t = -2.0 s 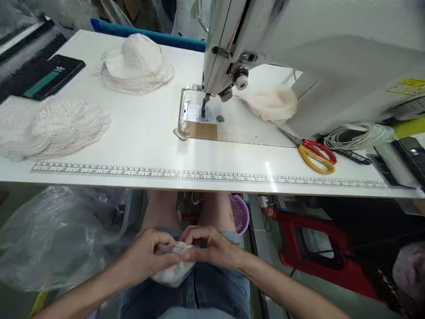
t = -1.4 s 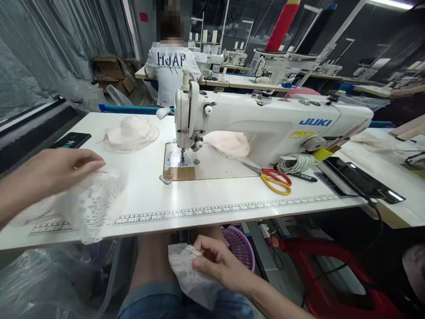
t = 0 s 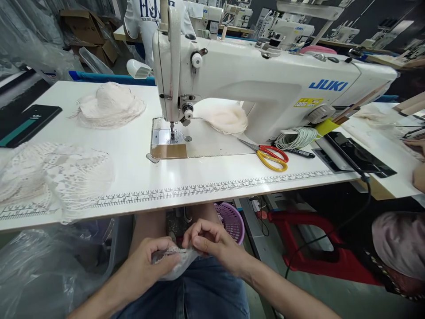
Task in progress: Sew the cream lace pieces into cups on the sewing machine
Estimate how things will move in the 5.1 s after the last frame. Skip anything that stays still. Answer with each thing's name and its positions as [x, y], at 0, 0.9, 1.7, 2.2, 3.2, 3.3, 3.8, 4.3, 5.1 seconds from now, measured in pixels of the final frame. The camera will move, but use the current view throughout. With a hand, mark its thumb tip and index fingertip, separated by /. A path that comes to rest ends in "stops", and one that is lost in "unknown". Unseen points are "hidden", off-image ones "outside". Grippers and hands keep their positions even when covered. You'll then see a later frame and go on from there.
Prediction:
cream lace piece: [177, 261] [186, 254] [180, 264] [187, 284] [182, 268] [181, 267] [181, 268] [181, 269] [189, 261]
left hand: [185, 252]/[175, 269] [192, 253]/[179, 267] [192, 259]/[178, 270] [194, 271]/[180, 279] [188, 267]/[172, 273] [186, 268]/[171, 274] [184, 268]/[171, 273] [183, 272]/[173, 279] [197, 262]/[184, 272]
right hand: [194, 239]/[193, 245] [213, 233]/[213, 243] [200, 239]/[200, 246] [217, 252]/[211, 255] [194, 257]/[192, 255] [196, 251]/[196, 258] [195, 258]/[194, 259] [194, 259]/[196, 268] [214, 245]/[208, 240]

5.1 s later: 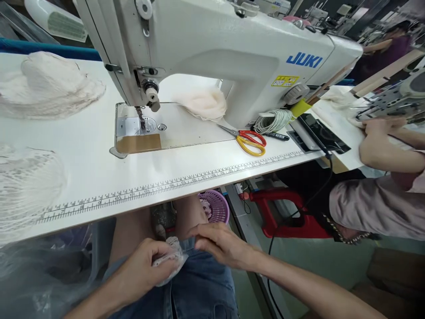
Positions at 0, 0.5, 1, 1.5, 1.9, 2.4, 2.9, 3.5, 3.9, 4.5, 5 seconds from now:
cream lace piece: [171, 260] [163, 281] [159, 287] [169, 260] [163, 271] [162, 273] [161, 272] [166, 277] [161, 263] [156, 253] [154, 255]
left hand: [179, 259]/[165, 272] [171, 276]/[159, 282] unknown
right hand: [196, 239]/[190, 234] [177, 256]/[178, 260] [190, 275]/[179, 284] [190, 253]/[189, 255] [176, 253]/[177, 254] [183, 246]/[182, 252] [181, 249]/[181, 256] [201, 227]/[200, 237] [173, 260]/[183, 258] [180, 256]/[182, 258] [183, 264]/[187, 272]

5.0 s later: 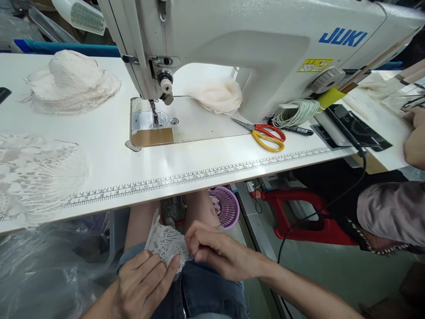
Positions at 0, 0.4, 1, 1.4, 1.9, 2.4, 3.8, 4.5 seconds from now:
cream lace piece: [166, 245] [167, 245] [179, 245] [180, 254] [178, 266] [178, 261] [198, 252] [190, 258]
left hand: [170, 277]/[180, 263] [172, 288]/[185, 271] [192, 235]/[183, 245] [195, 241]/[179, 252] [193, 252]/[176, 262] [190, 257]/[176, 265] [211, 239]/[196, 252] [202, 246]/[192, 258]
right hand: [194, 257]/[198, 265] [208, 267]/[195, 268] [193, 250]/[196, 238] [191, 242]/[193, 233] [197, 230]/[193, 234] [190, 246]/[182, 245] [228, 223]/[221, 226] [204, 246]/[200, 244]

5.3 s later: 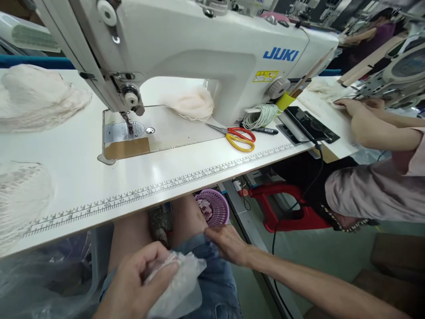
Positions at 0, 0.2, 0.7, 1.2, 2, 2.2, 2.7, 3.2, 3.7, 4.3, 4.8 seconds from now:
cream lace piece: [177, 283] [176, 264] [173, 265] [173, 261] [173, 256] [172, 253] [169, 257] [181, 262] [175, 257] [187, 253] [179, 257]
left hand: [190, 255]/[174, 273] [189, 247]/[182, 260] [178, 237]/[173, 248] [181, 235]/[175, 247] [183, 239]/[183, 241] [185, 238]/[184, 242] [184, 242]/[180, 251] [192, 246]/[183, 262] [188, 248]/[174, 261] [201, 238]/[195, 251] [195, 243]/[191, 253]
right hand: [211, 241]/[206, 242] [200, 235]/[196, 231] [183, 247]/[190, 255] [184, 241]/[191, 253] [186, 227]/[190, 240] [189, 230]/[187, 232] [183, 234]/[187, 241] [208, 224]/[205, 230] [196, 239]/[193, 248] [233, 225]/[222, 220] [195, 238]/[196, 239]

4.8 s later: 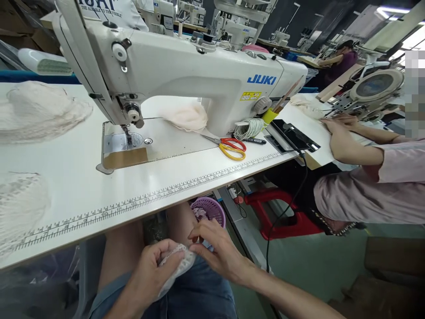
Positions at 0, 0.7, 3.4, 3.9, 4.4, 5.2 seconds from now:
cream lace piece: [175, 265] [176, 265] hidden [139, 318] outside [151, 286]
right hand: [190, 245]/[191, 246] [219, 218]/[216, 225] unknown

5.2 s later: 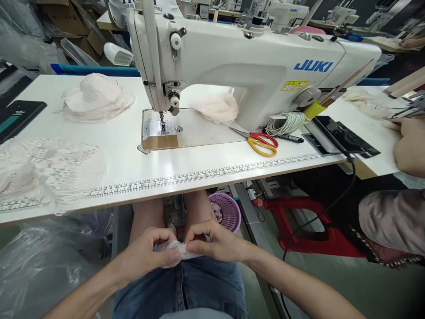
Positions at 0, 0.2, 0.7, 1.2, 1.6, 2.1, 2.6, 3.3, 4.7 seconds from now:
cream lace piece: [178, 251] [175, 250] [176, 244] [171, 249] [176, 250] [175, 247] [176, 249] [169, 248] [156, 145]
left hand: [186, 252]/[173, 258] [186, 241]/[174, 248] [173, 241]/[163, 253] [160, 265]/[159, 262] [176, 250]/[171, 254] [174, 249]/[167, 254] [176, 247]/[170, 253] [167, 250]/[161, 252] [161, 138]/[150, 132]
right hand: [184, 246]/[187, 254] [181, 237]/[185, 243] [181, 229]/[191, 237] [180, 232]/[189, 240] [178, 239]/[182, 246] [178, 242]/[179, 247] [178, 237]/[179, 247] [169, 240]/[175, 246] [174, 137]/[168, 141]

